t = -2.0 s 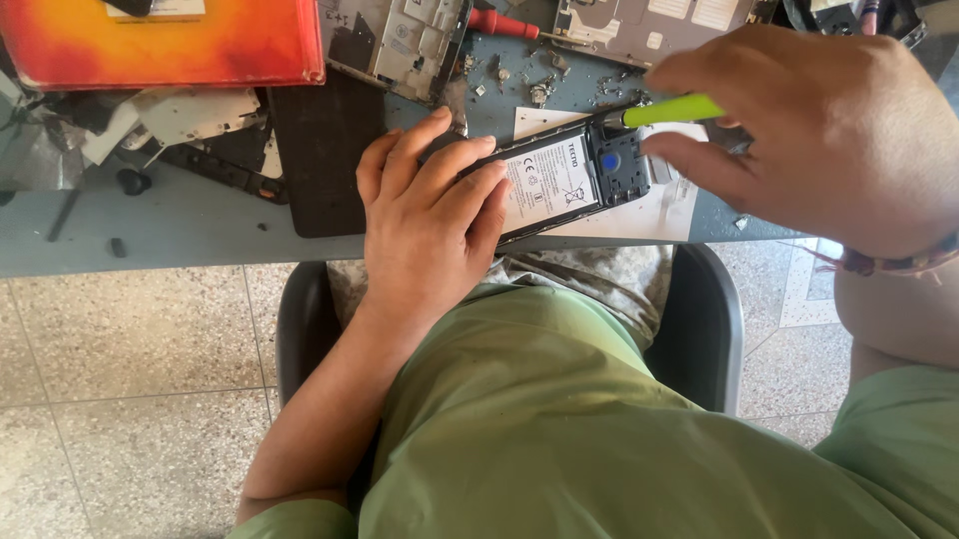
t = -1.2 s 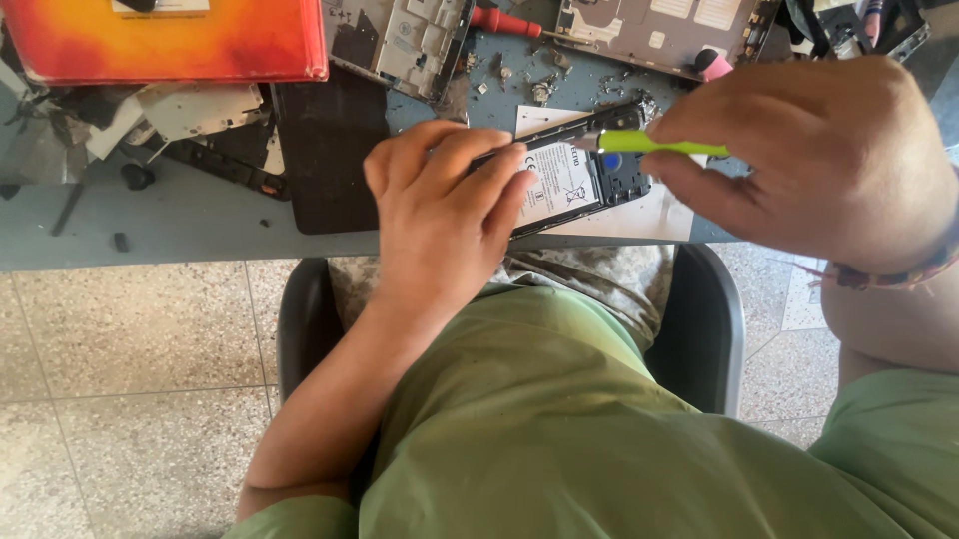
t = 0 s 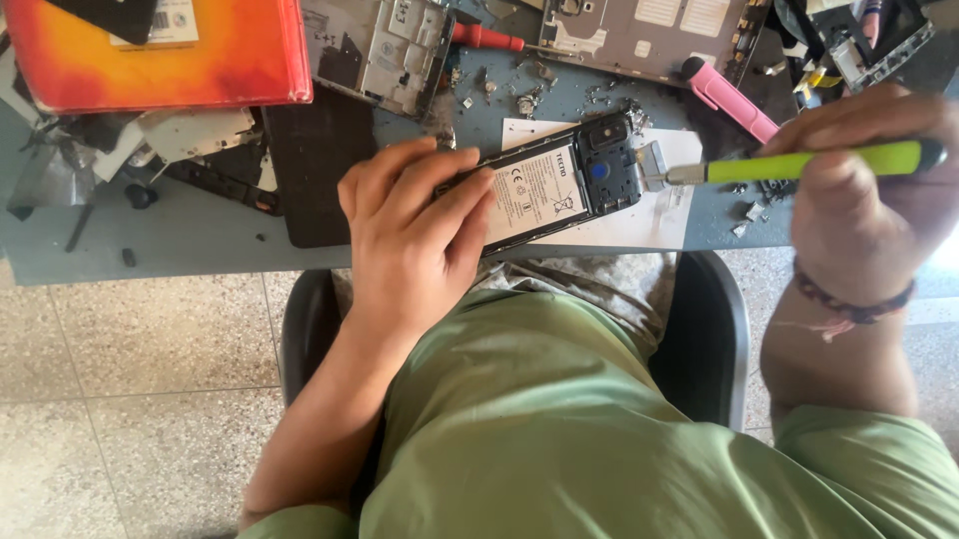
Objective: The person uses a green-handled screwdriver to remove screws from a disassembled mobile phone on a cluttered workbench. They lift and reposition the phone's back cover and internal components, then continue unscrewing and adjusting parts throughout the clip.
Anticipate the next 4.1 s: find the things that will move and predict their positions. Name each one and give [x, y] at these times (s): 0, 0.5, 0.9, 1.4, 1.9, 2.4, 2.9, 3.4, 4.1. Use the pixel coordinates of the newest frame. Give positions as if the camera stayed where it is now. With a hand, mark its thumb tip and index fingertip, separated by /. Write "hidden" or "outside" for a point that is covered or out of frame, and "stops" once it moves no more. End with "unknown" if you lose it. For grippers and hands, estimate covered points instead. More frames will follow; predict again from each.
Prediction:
green-handled screwdriver: [794, 165] [681, 179] [603, 147] [573, 145] [566, 150] [585, 152] [614, 139] [607, 162] [610, 164]
opened phone with white battery label: [518, 195] [506, 191] [492, 198] [493, 200] [490, 198] [491, 196] [491, 189] [490, 185] [510, 160]
black motherboard cover with blue sensor: [608, 165] [608, 165] [582, 165] [574, 170] [580, 168] [587, 166] [594, 164] stops
left hand: [490, 195]/[485, 175] [486, 228]/[479, 205] [479, 232]/[472, 212] [484, 229]/[470, 211] [484, 231]/[470, 210] [484, 230]/[470, 209] [483, 221]/[469, 202] [482, 219]/[471, 196] [539, 224]/[565, 175]
right hand: [836, 166]/[831, 145] [613, 187]/[648, 146] [558, 159]/[589, 122] [558, 169]/[586, 129] [559, 168]/[591, 140] [562, 162]/[568, 112] [607, 208]/[580, 106] [577, 214]/[587, 93] [586, 209]/[604, 93]

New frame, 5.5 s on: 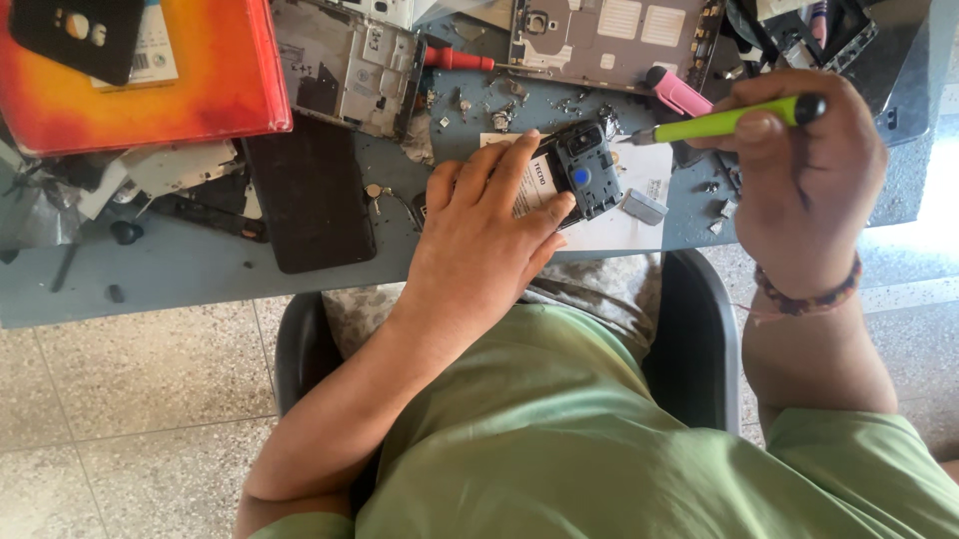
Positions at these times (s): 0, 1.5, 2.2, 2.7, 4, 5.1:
green-handled screwdriver: [722, 123] [708, 127] [655, 168] [674, 152] [738, 134] [645, 150]
left hand: [562, 243]/[565, 202] [558, 244]/[561, 203] [543, 189]/[529, 153] [492, 136]/[487, 140] [561, 235]/[566, 189] [562, 235]/[564, 189]
right hand: [758, 114]/[752, 102] [733, 119]/[730, 104] [679, 186]/[682, 140] [705, 173]/[696, 136] [722, 129]/[713, 130] [607, 152]/[643, 162]

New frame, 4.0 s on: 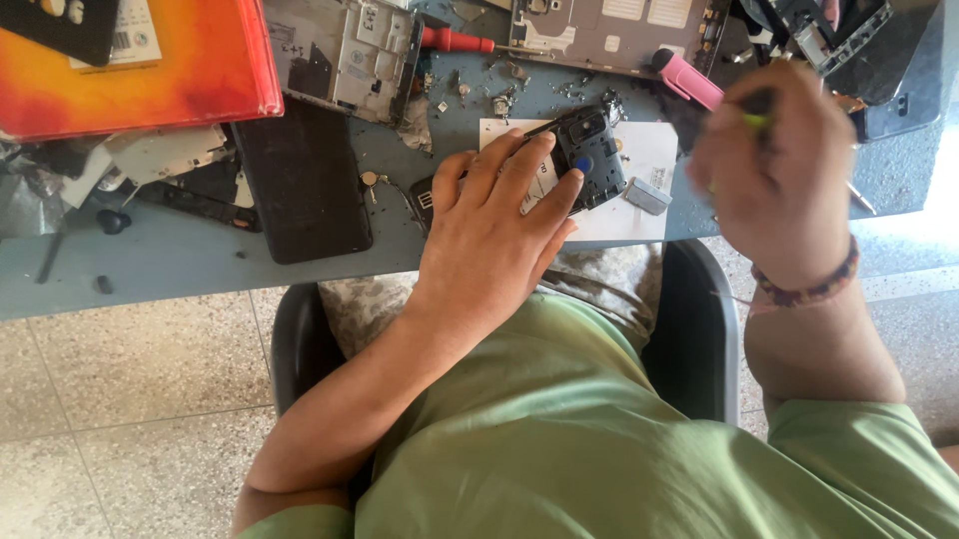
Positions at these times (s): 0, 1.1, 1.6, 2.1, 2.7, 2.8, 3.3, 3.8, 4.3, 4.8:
green-handled screwdriver: [754, 120] [654, 137] [646, 139] [652, 135] [656, 139] [656, 140] [652, 128] [658, 137] [734, 67] [653, 165]
left hand: [566, 226]/[572, 177] [567, 226]/[570, 177] [566, 225]/[569, 179] [565, 223]/[565, 178] [566, 226]/[566, 181] [567, 225]/[567, 179] [564, 223]/[564, 178] [562, 226]/[562, 181] [561, 224]/[561, 168] [553, 231]/[546, 128]
right hand: [737, 114]/[726, 115] [614, 139]/[651, 150] [614, 139]/[654, 153] [614, 147]/[642, 148] [615, 146]/[628, 139] [611, 152]/[631, 139] [621, 143]/[635, 135] [606, 167]/[628, 140] [670, 74]/[682, 48] [576, 193]/[616, 117]

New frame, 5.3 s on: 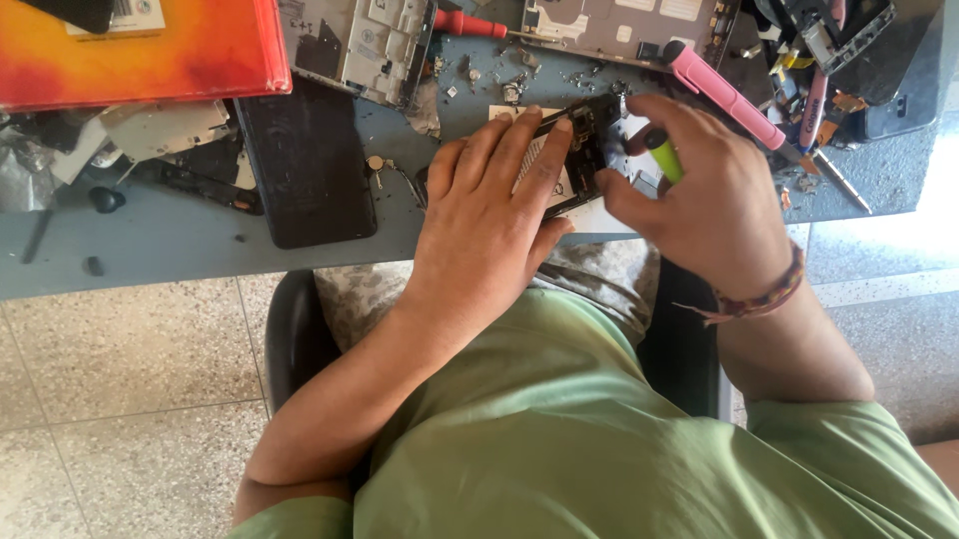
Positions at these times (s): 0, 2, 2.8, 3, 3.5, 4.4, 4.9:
green-handled screwdriver: [668, 162] [628, 221] [644, 241] [637, 238] [645, 238] [652, 236] [658, 224]
black motherboard cover with blue sensor: [611, 147] [657, 126] stops
left hand: [564, 226]/[562, 126] [522, 224]/[512, 167] [523, 226]/[512, 176] [523, 227]/[512, 178] [523, 226]/[513, 179] [526, 226]/[514, 179] [554, 225]/[561, 154]
right hand: [605, 180]/[637, 104] [598, 224]/[584, 140] [632, 203]/[590, 143] [619, 220]/[588, 143] [641, 199]/[591, 144] [650, 194]/[606, 143] [632, 222]/[609, 175]

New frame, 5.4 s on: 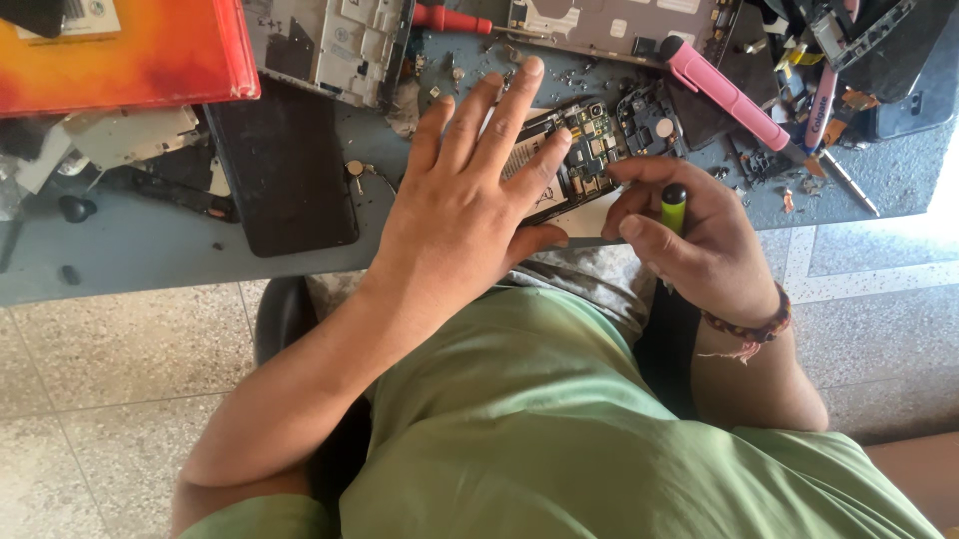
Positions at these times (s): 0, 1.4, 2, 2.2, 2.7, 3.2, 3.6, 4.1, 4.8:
green-handled screwdriver: [671, 225] [742, 252] [707, 226] [675, 225] [664, 217] [658, 218] [643, 222] [628, 227] [630, 230]
left hand: [560, 239]/[564, 135] [562, 223]/[558, 133] [578, 252]/[588, 142] [577, 253]/[587, 143] [577, 250]/[581, 138] stops
right hand: [631, 223]/[616, 171] [837, 175]/[730, 209] [669, 193]/[692, 187] [630, 184]/[662, 190] [620, 179]/[648, 186] [616, 177]/[645, 185] [606, 177]/[632, 192] [596, 187]/[614, 196] [595, 194]/[610, 202]

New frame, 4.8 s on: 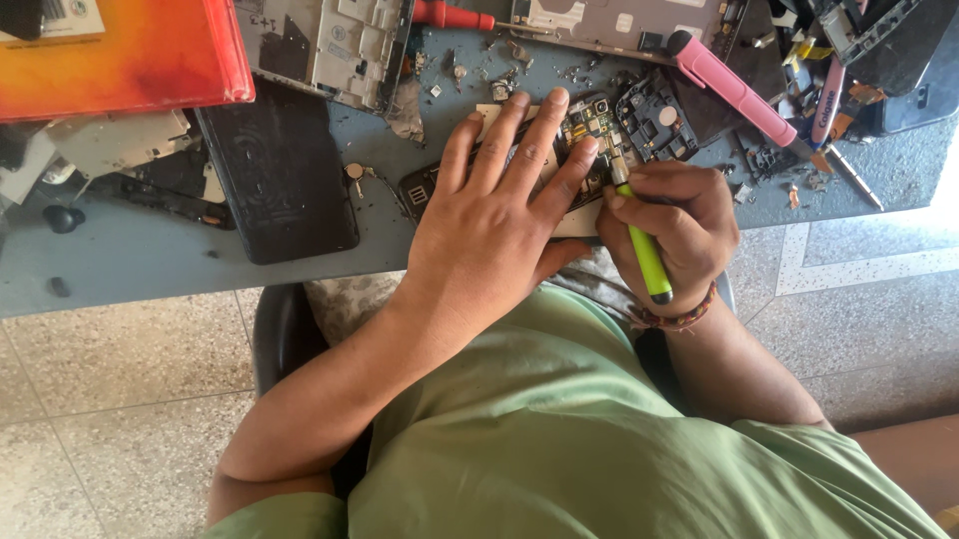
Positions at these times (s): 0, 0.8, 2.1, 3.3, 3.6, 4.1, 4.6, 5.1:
green-handled screwdriver: [640, 234] [640, 228] [670, 173] [681, 169] [676, 166] [678, 172] [644, 184] [629, 192]
right hand: [604, 197]/[620, 206] [606, 195]/[619, 199] [628, 157]/[622, 130] [630, 158]/[622, 136] [626, 160]/[620, 137] [633, 154]/[632, 132] [640, 152]/[618, 135] [631, 151]/[625, 134]

